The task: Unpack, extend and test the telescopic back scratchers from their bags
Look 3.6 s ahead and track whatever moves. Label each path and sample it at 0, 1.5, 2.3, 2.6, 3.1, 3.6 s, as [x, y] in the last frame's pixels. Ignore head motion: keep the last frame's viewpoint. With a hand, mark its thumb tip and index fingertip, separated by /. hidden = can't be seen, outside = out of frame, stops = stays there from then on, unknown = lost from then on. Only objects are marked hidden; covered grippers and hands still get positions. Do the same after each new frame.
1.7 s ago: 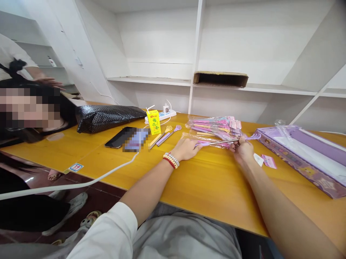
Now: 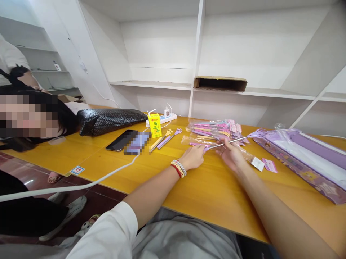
purple telescopic back scratcher: [234, 141] [243, 141] [240, 139] stops
left hand: [206, 152]/[206, 151] [220, 157]/[210, 153] [220, 162]/[217, 156] [223, 159]/[214, 154] [223, 158]/[212, 158] [223, 160]/[210, 155]
right hand: [225, 140]/[223, 140] [218, 139]/[228, 145] [216, 139]/[227, 146] [217, 139]/[227, 145] [219, 139]/[227, 143] [222, 137]/[229, 145]

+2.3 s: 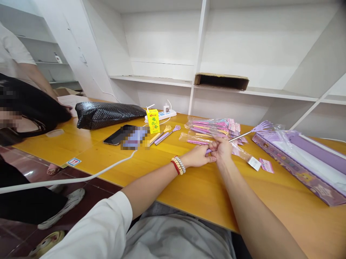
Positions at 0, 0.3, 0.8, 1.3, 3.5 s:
purple telescopic back scratcher: [238, 137] [237, 137] [238, 138] [237, 138] [228, 129]
left hand: [216, 160]/[214, 154] [219, 157]/[211, 152] [219, 156]/[208, 156] [220, 158]/[207, 153] [220, 159]/[208, 144]
right hand: [214, 136]/[224, 144] [214, 136]/[225, 143] [216, 136]/[225, 141] [220, 135]/[226, 143] [219, 133]/[218, 136]

